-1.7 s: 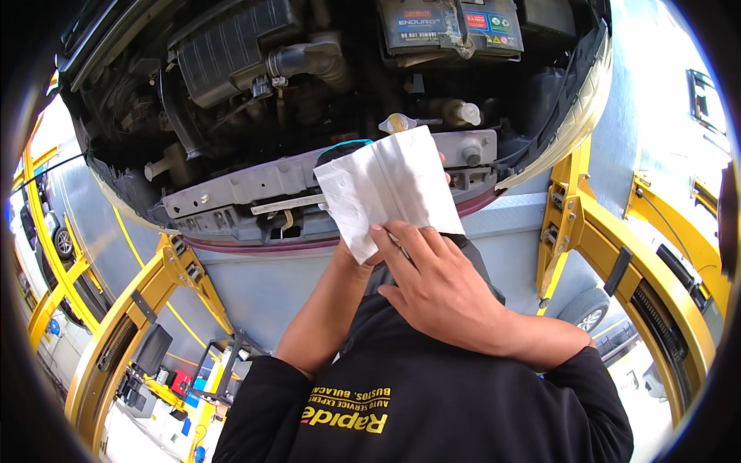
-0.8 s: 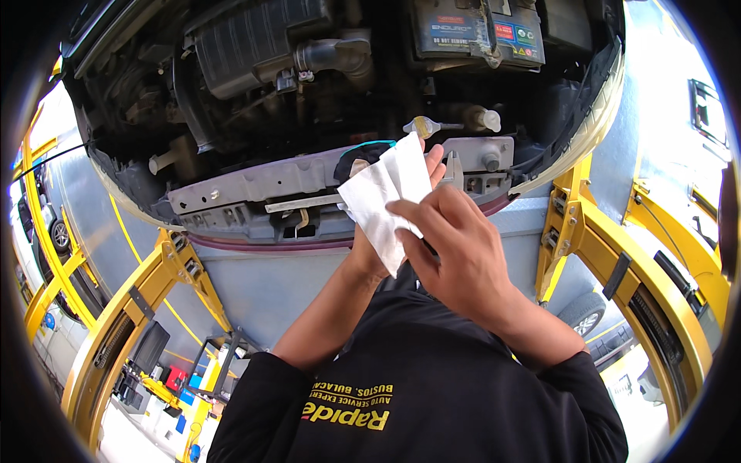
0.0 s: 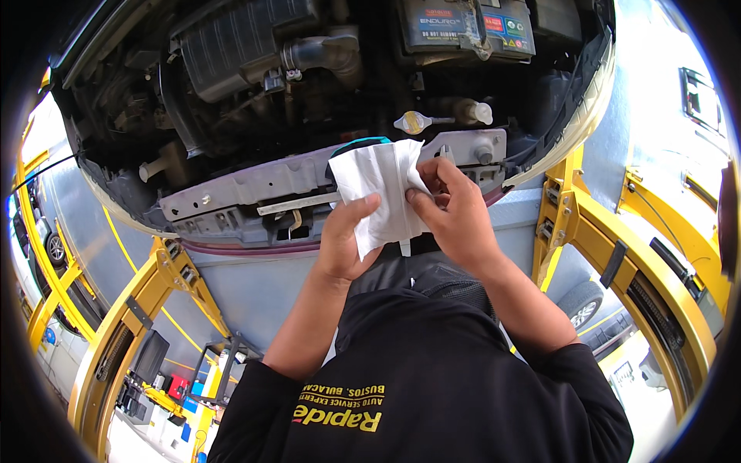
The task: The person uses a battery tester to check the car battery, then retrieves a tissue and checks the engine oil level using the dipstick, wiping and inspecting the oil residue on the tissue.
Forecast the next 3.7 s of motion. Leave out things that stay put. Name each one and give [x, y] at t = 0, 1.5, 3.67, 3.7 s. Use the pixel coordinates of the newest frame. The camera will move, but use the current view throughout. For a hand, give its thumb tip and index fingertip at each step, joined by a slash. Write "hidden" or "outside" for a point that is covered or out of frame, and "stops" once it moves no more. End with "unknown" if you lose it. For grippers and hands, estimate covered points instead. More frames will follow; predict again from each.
white paper tissue: [380, 194] [395, 209] [352, 152] [353, 147]
left hand: [372, 197]/[395, 167] [380, 187]/[398, 156] [345, 153]/[357, 126] [346, 145]/[357, 122]
right hand: [412, 193]/[416, 178] [407, 193]/[411, 187] [543, 113]/[558, 131] [559, 118]/[573, 138]

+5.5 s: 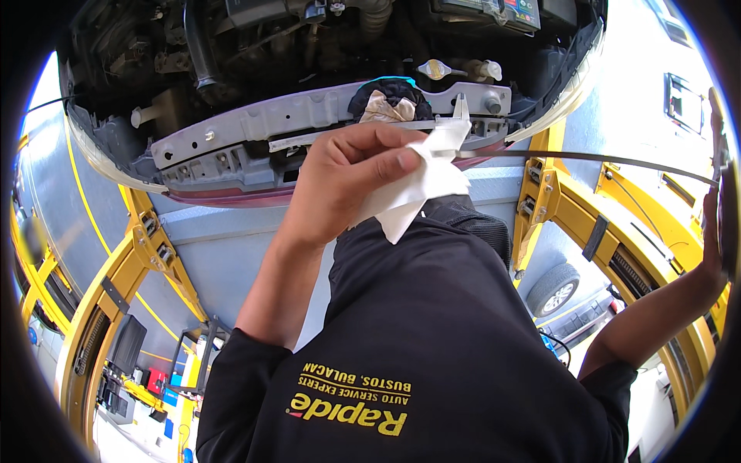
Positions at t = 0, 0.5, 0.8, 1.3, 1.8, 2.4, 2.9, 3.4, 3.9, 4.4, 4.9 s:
white paper tissue: [424, 177] [404, 140] [401, 141] [363, 146] [351, 145] [341, 147] [366, 122] [572, 93] [352, 117] [336, 134] [337, 139]
engine oil dipstick: hidden hidden hidden [562, 62] [511, 42] [447, 35] hidden hidden hidden hidden hidden
left hand: [406, 149]/[423, 139] [329, 102]/[420, 102] [341, 103]/[418, 105] [340, 136]/[365, 131] [328, 131]/[353, 127] [319, 135]/[342, 129] [309, 124]/[373, 111] [438, 138]/[542, 156] [317, 134]/[364, 121] [307, 131]/[341, 120] [305, 134]/[335, 126]

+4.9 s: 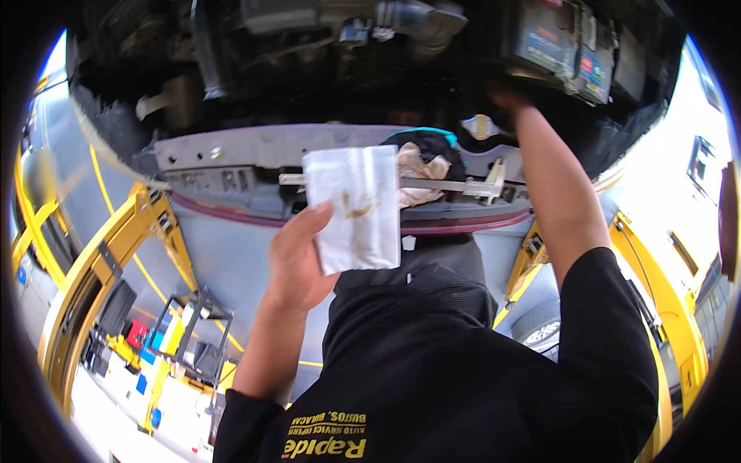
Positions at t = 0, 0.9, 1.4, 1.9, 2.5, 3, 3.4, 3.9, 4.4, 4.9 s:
white paper tissue: [355, 208] [341, 183] [371, 164] [367, 166] [355, 170] [357, 154] [409, 134] [501, 243] [494, 322] [482, 331]
engine oil dipstick: hidden hidden hidden hidden hidden [572, 142] [613, 200] [606, 234] [598, 228] [589, 230]
left hand: [320, 206]/[357, 183] [312, 172]/[343, 150] [349, 149]/[374, 135] [345, 157]/[363, 144] [340, 185]/[354, 151] [347, 179]/[362, 127] [385, 106]/[415, 104] [411, 189]/[525, 185] [397, 278]/[517, 286] [417, 297]/[503, 287]
right hand: [484, 85]/[483, 79] [488, 87]/[487, 73] [470, 89]/[477, 66] [468, 85]/[476, 68] [488, 89]/[500, 85] [603, 165]/[603, 183] [680, 313]/[670, 312] [681, 361]/[669, 358] [681, 337]/[667, 356] [684, 319]/[670, 339]

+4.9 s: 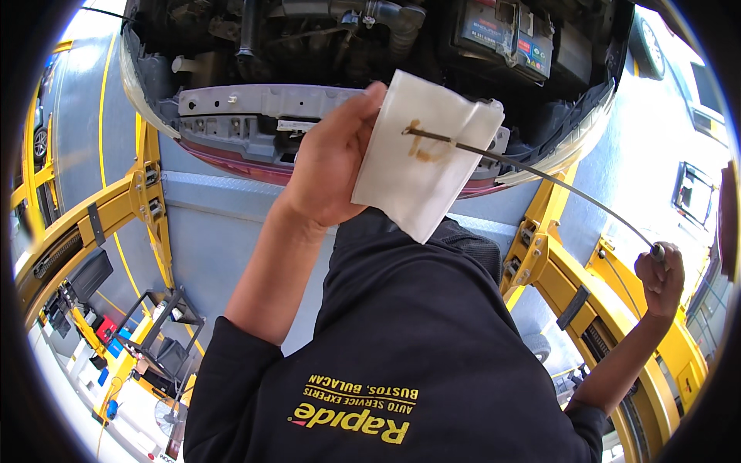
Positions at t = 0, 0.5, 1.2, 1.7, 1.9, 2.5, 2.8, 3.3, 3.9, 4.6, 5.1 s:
white paper tissue: [424, 154] [423, 183] [390, 144] [383, 146] [379, 149] [355, 143] [349, 140] [336, 140] [335, 135] [338, 124] [331, 123]
engine oil dipstick: [546, 177] [564, 202] [587, 165] [586, 152] [562, 129] [518, 95] [515, 93] [513, 88] [486, 83] hidden hidden
left hand: [363, 91]/[430, 106] [430, 160]/[439, 148] [321, 84]/[402, 111] [323, 86]/[398, 111] [318, 94]/[389, 117] [294, 96]/[355, 114] [290, 98]/[351, 114] [280, 104]/[338, 114] [275, 102]/[335, 110] [300, 102]/[339, 106] [294, 105]/[331, 105]
right hand: [671, 242]/[663, 271] [676, 242]/[672, 266] [702, 261]/[690, 279] [671, 220]/[662, 237] [613, 157]/[611, 175] [534, 98]/[543, 114] [535, 96]/[545, 114] [532, 91]/[543, 110] [490, 83]/[500, 93] [472, 85]/[475, 88] [453, 85]/[454, 87]

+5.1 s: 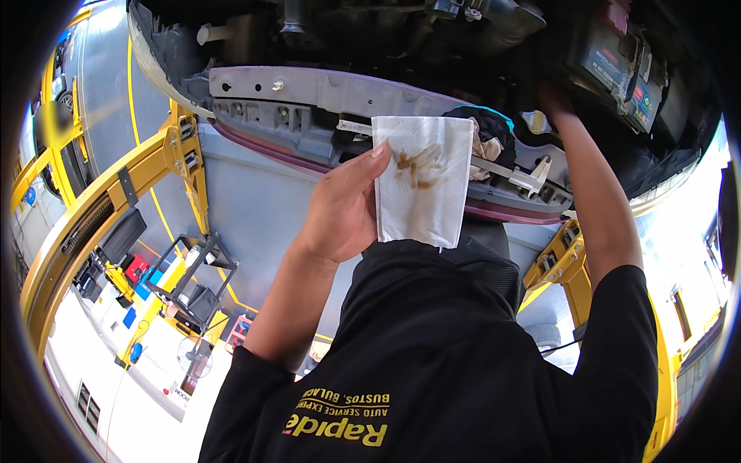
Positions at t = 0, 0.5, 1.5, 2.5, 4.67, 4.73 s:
white paper tissue: [421, 179] [421, 177] [106, 154] [120, 430] [162, 299] [165, 299]
left hand: [372, 147]/[421, 146] [367, 144]/[416, 141] [108, 228]/[89, 144] [143, 450]/[90, 414] [169, 330]/[140, 275] [168, 323]/[140, 268]
right hand: [538, 86]/[537, 85] [542, 88]/[542, 83] [543, 75]/[544, 65] [532, 57]/[534, 53] [533, 77]/[536, 83] [534, 78]/[537, 84]

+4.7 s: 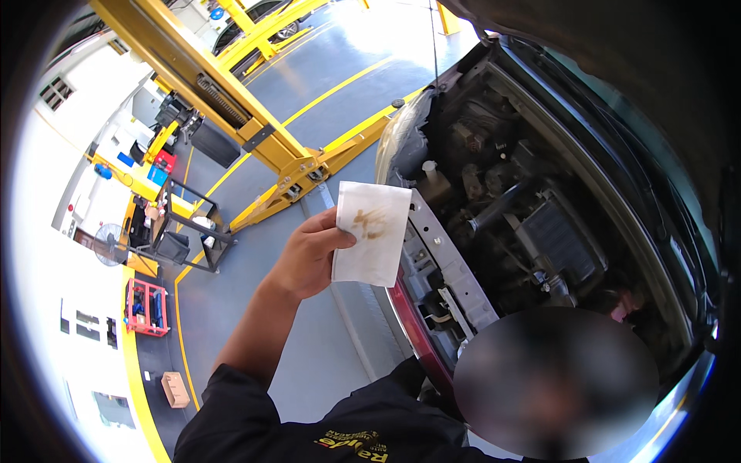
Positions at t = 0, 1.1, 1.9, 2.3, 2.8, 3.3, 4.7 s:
white paper tissue: [372, 233] [435, 460] outside outside outside outside hidden
left hand: [359, 238]/[379, 208] [433, 459]/[456, 462] outside outside outside outside unknown
right hand: [546, 352]/[544, 358] outside [268, 450]/[268, 446] [238, 458]/[240, 456] [238, 453]/[239, 451] outside unknown

